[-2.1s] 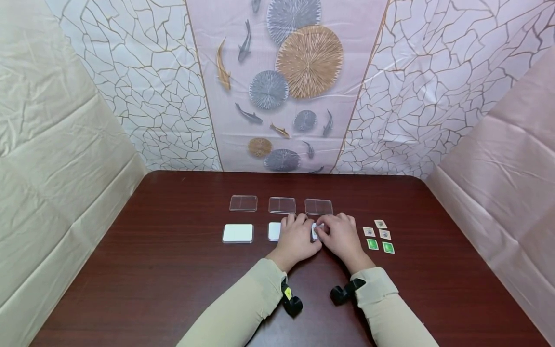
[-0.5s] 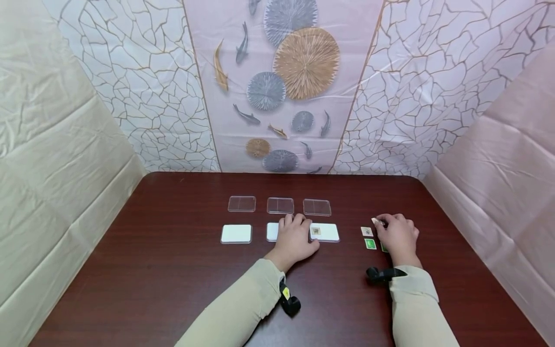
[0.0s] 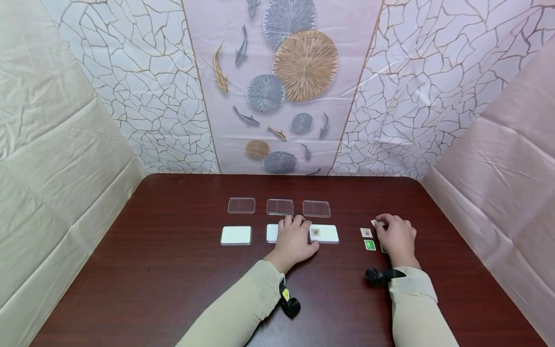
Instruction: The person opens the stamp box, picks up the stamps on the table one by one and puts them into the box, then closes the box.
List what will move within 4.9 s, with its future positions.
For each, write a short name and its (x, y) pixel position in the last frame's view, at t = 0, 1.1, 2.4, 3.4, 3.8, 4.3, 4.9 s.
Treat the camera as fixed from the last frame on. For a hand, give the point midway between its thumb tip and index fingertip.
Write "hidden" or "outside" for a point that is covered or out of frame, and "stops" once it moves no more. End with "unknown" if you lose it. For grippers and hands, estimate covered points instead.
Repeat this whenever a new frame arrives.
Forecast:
tan stamp with brown picture: (376, 224) (345, 224) (329, 233) stops
left hand: (318, 232) (318, 232) (318, 232) (310, 230) (294, 229) (284, 230) (282, 231)
right hand: (381, 220) (351, 220) (333, 229) (352, 217) (367, 217) (371, 228) (371, 227)

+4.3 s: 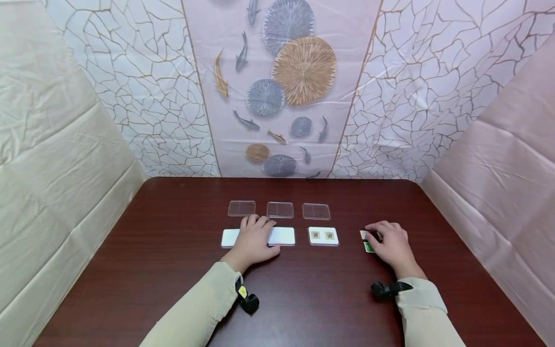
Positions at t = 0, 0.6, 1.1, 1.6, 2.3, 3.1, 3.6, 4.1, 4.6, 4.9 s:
green stamp: (369, 248) (369, 248) (368, 247) (369, 247) (368, 242) (348, 230) (306, 225) (280, 233) (272, 234) (272, 235)
right hand: (371, 230) (370, 229) (372, 237) (369, 245) (365, 243) (352, 226) (313, 221) (285, 226) (279, 225) (278, 226)

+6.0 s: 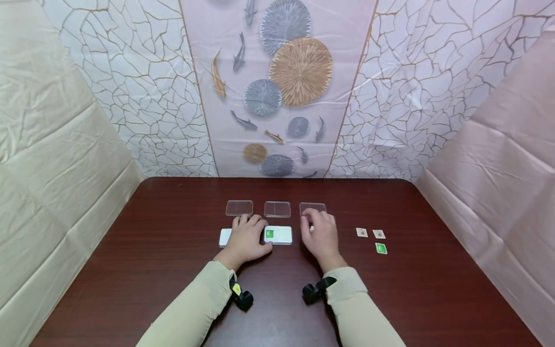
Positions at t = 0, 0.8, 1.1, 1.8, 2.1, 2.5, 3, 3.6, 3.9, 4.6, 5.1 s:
green stamp: (381, 248) (381, 247) (381, 247) (381, 246) (379, 244) (377, 242) (365, 226) (323, 219) (304, 223) (285, 233) (283, 233)
right hand: (309, 214) (379, 228) (384, 241) (383, 244) (381, 244) (382, 237) (370, 222) (328, 218) (310, 222) (290, 230) (289, 230)

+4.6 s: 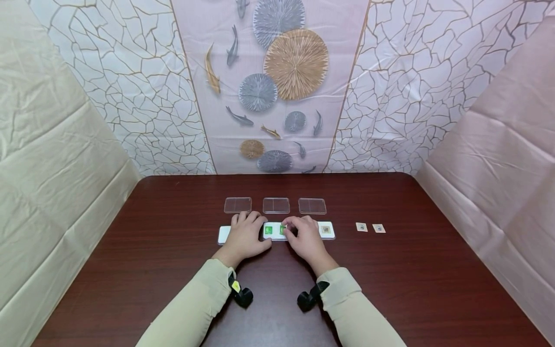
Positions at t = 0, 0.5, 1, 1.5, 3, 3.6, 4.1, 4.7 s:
left hand: (274, 230) (274, 230) (275, 229) (271, 229) (244, 232) (234, 233) stops
right hand: (289, 227) (287, 227) (288, 228) (304, 218) (369, 216) (365, 224) stops

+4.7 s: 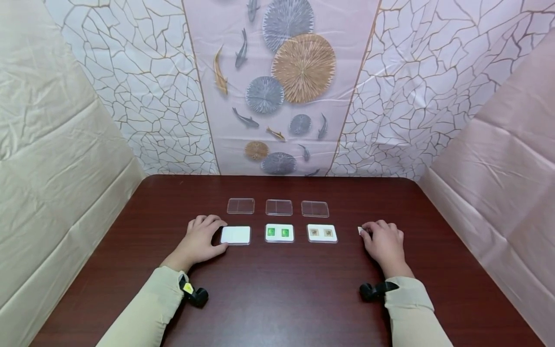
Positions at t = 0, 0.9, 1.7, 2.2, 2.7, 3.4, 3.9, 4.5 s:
cream stamp with reddish picture: (362, 230) (361, 229) (360, 229) (333, 220) (282, 226) (236, 233) (230, 232) (228, 233)
right hand: (367, 228) (366, 228) (366, 224) (339, 218) (287, 225) (243, 229) (235, 227) (235, 228)

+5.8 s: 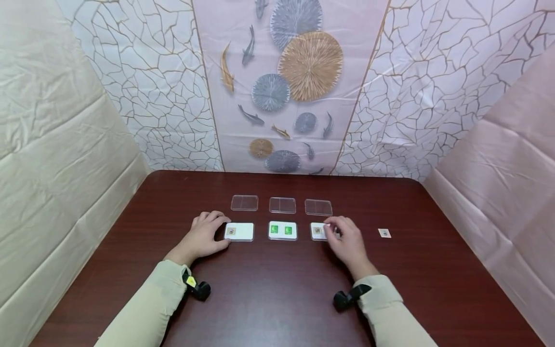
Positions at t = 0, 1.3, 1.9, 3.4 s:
cream stamp with reddish picture: (384, 232) (397, 234) (394, 232) (331, 215)
right hand: (330, 224) (403, 233) (399, 231) (338, 212)

